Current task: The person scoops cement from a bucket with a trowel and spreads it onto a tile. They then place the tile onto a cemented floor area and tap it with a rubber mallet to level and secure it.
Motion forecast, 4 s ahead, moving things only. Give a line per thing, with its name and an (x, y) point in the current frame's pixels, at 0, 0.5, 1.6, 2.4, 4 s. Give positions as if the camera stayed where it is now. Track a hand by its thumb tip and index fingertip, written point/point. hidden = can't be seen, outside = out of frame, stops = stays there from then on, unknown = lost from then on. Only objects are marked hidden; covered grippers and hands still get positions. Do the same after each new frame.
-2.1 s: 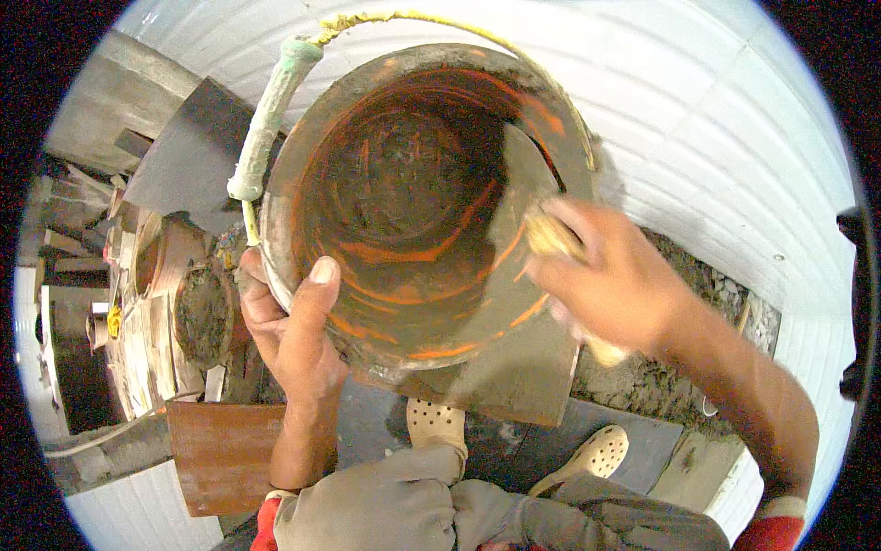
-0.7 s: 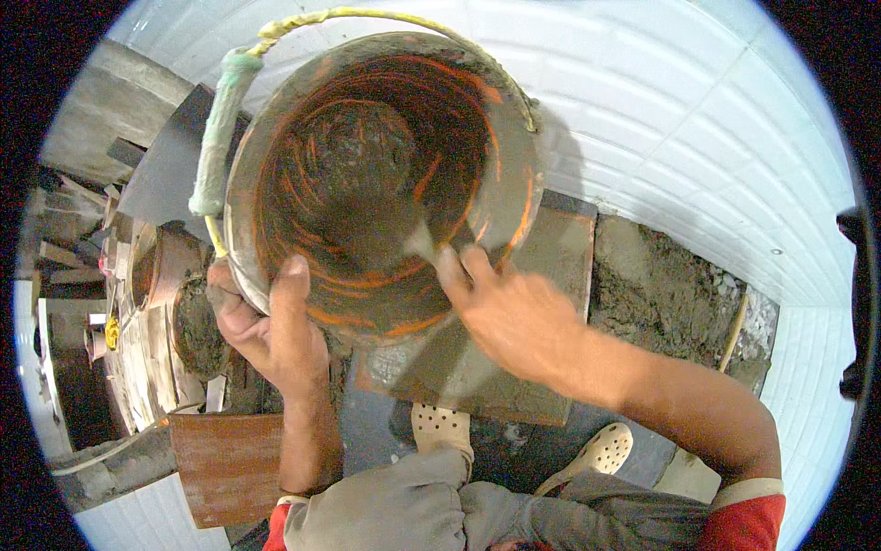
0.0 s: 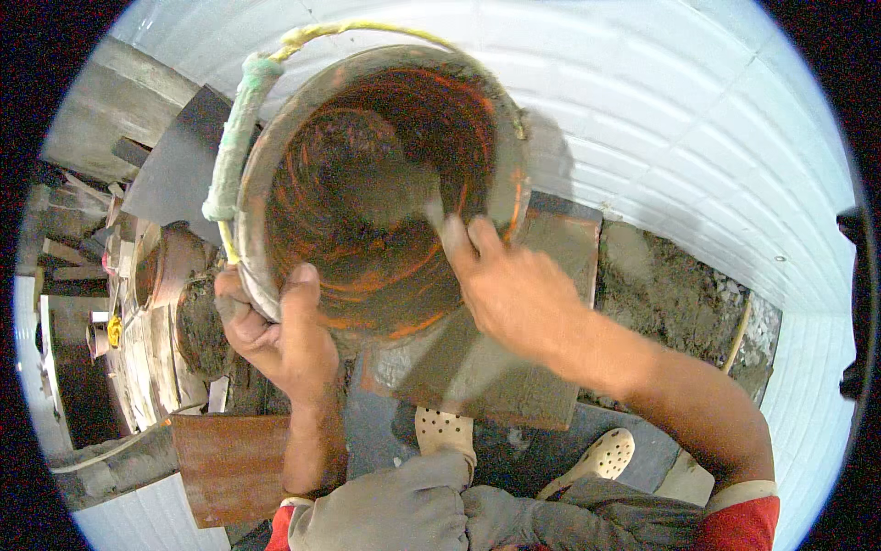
orange cement-coated bucket with green-grip handle: (381, 193) (362, 188) (368, 190) (370, 213) (139, 353)
trowel with wooden handle: (427, 204) (447, 230) (431, 158) (404, 314) (707, 271)
left hand: (301, 267)/(278, 278) (291, 267)/(267, 282) (306, 264)/(266, 246) (281, 330)/(199, 274) (146, 373)/(137, 366)
right hand: (486, 282)/(474, 237) (490, 278)/(477, 235) (475, 240)/(471, 191) (421, 333)/(424, 361) (788, 326)/(746, 312)

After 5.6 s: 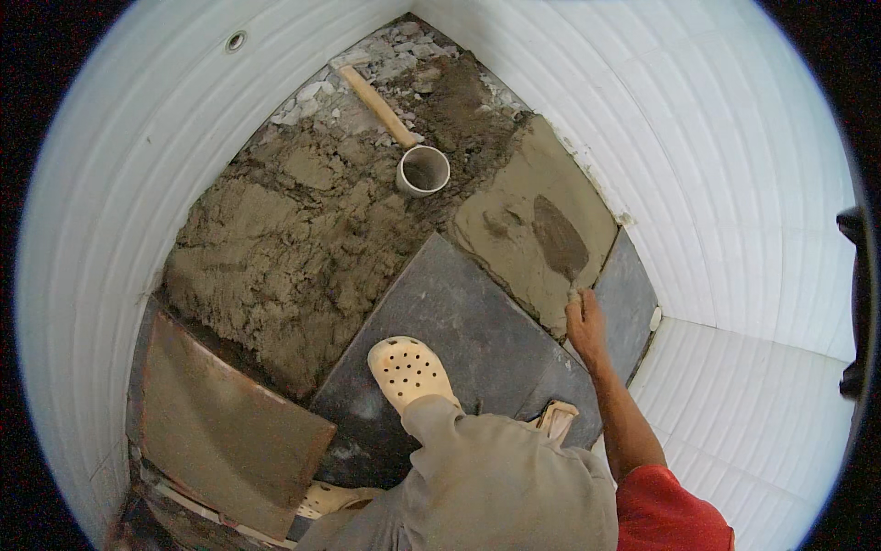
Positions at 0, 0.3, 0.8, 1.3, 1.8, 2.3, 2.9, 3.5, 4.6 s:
trowel with wooden handle: (569, 269) (547, 274) (557, 207) (566, 233) (541, 278) (540, 253) (581, 262) (534, 267) (541, 273)
left hand: outside/(135, 539) (215, 546)/(200, 498) (202, 530)/(190, 482) (201, 530)/(190, 490) (203, 533)/(190, 493) (204, 534)/(196, 498) stops
right hand: (567, 299)/(572, 292) (561, 293)/(569, 286) (567, 213)/(574, 224) (574, 230)/(565, 255) (552, 281)/(559, 287) (552, 268)/(560, 272) (583, 266)/(580, 282) (546, 268)/(548, 281) (552, 277)/(560, 282)

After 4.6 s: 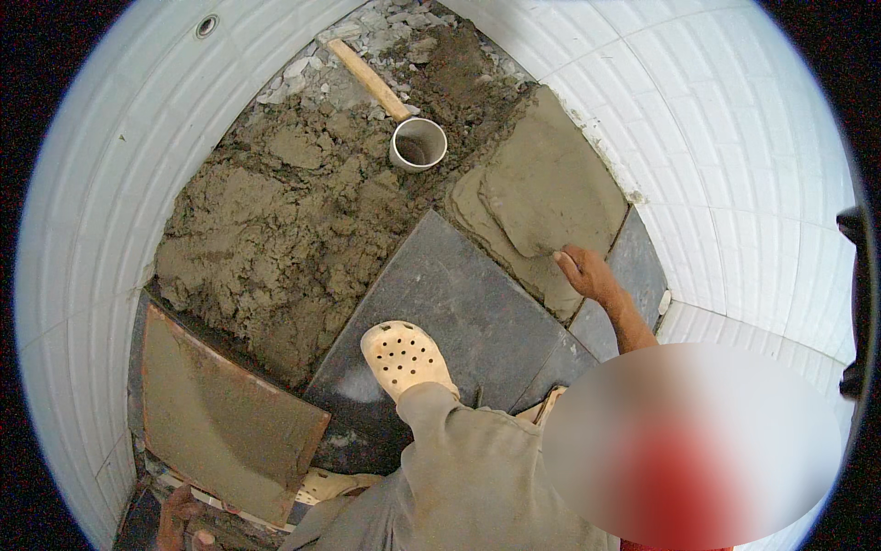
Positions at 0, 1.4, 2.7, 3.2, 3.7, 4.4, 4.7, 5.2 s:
trowel with wooden handle: (546, 252) (530, 239) (575, 272) (595, 272) (579, 235) (256, 203) (312, 229) (312, 238)
left hand: (199, 532)/(189, 495) (200, 529)/(189, 491) (189, 536)/(178, 502) (188, 539)/(178, 512) (212, 529)/(206, 512) (279, 532)/(280, 525) (261, 517)/(262, 511) (239, 495)/(243, 485)
right hand: (558, 257)/(567, 262) (545, 247)/(551, 250) (585, 282)/(593, 296) (607, 290)/(610, 298) (584, 250)/(586, 251) (324, 197)/(297, 158) (356, 217)/(351, 195) (299, 340)/(275, 334)

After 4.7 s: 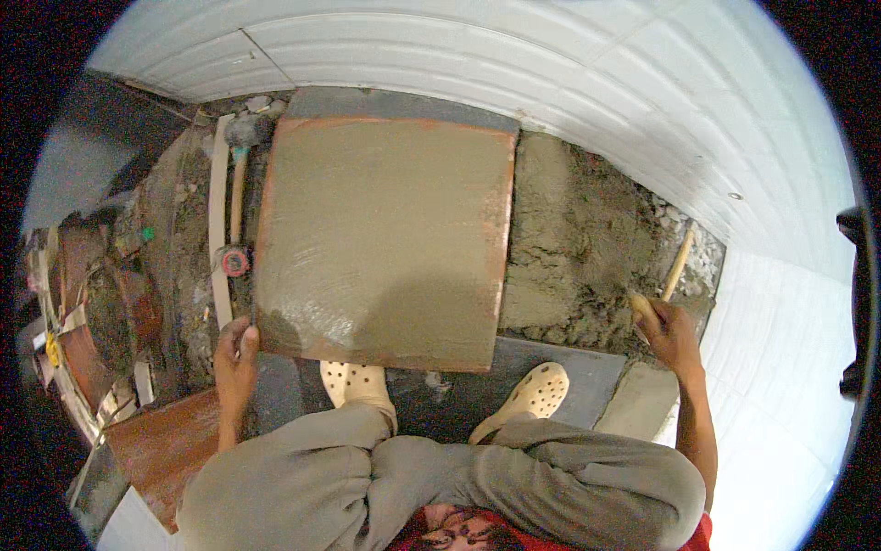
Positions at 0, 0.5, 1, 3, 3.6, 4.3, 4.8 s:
large dark gray tile with cement-coated back: (383, 241) (384, 240) (379, 243) (715, 236) (692, 362) (638, 391) (639, 392)
left hand: (251, 331)/(246, 323) (250, 286)/(258, 283) (242, 281)/(250, 275) outside (780, 327)/(768, 286) (666, 329)/(670, 320) (668, 330)/(672, 322)
right hand: (650, 318)/(651, 304) (521, 301)/(509, 276) (523, 292)/(521, 257) unknown

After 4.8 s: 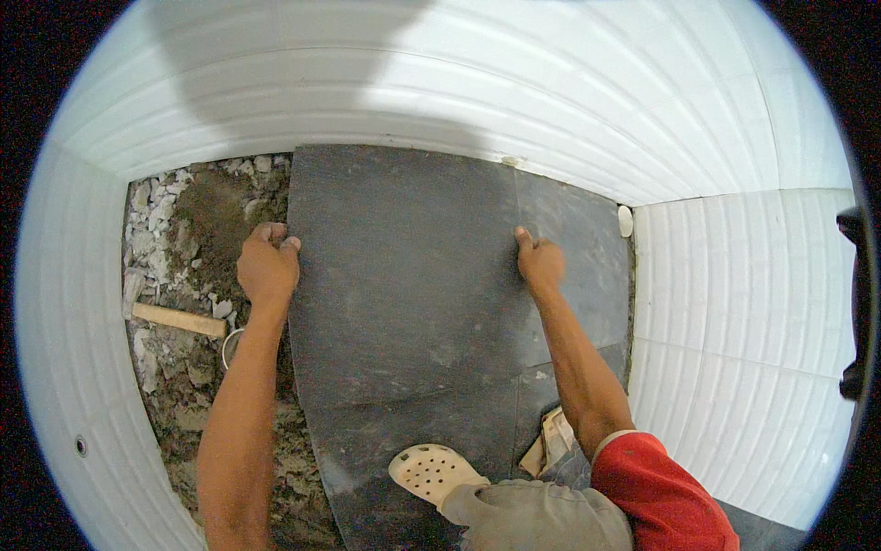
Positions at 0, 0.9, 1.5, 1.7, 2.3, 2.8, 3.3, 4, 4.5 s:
large dark gray tile with cement-coated back: (409, 264) (406, 268) (391, 280) (397, 275) (396, 280) (406, 316) stops
left hand: (291, 243)/(279, 231) (291, 229)/(276, 217) (320, 282)/(298, 261) (324, 273)/(298, 260) (320, 264)/(295, 253) (274, 529)/(242, 476) outside outside outside
right hand: (519, 228)/(530, 254) (513, 218)/(529, 247) (460, 280)/(473, 244) (448, 288)/(460, 250) (451, 283)/(464, 245) (523, 441)/(525, 416) (549, 443)/(555, 419) (534, 413)/(542, 395) (520, 390)/(523, 373)

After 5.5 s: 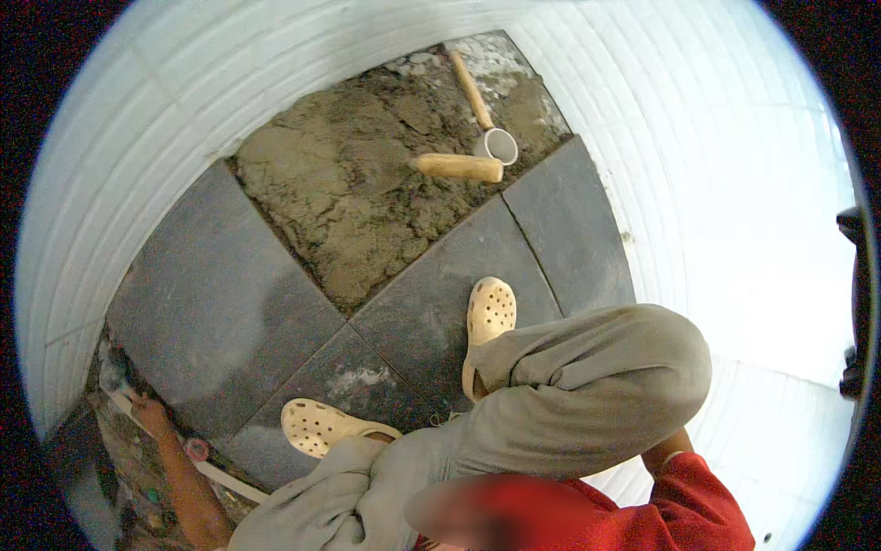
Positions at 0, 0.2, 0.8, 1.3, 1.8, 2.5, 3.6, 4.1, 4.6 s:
rubber mallet with wooden handle: (121, 386) (109, 397) (62, 391) (611, 202) (580, 243) (580, 231) (578, 222) (575, 229) (608, 238)
left hand: (146, 397)/(140, 394) (130, 401)/(124, 404) (104, 399)/(92, 380) (581, 229)/(575, 199) (525, 248)/(532, 216) (528, 244)/(532, 216) (532, 240)/(534, 212) (533, 240)/(537, 213) (529, 227)/(531, 203)
right hand: (568, 319)/(571, 326) (561, 327)/(564, 332) (480, 288)/(468, 260) (564, 259)/(555, 252) (568, 286)/(548, 293) (563, 278)/(554, 288) (570, 267)/(564, 273) (570, 270)/(565, 279) (584, 275)/(576, 281)

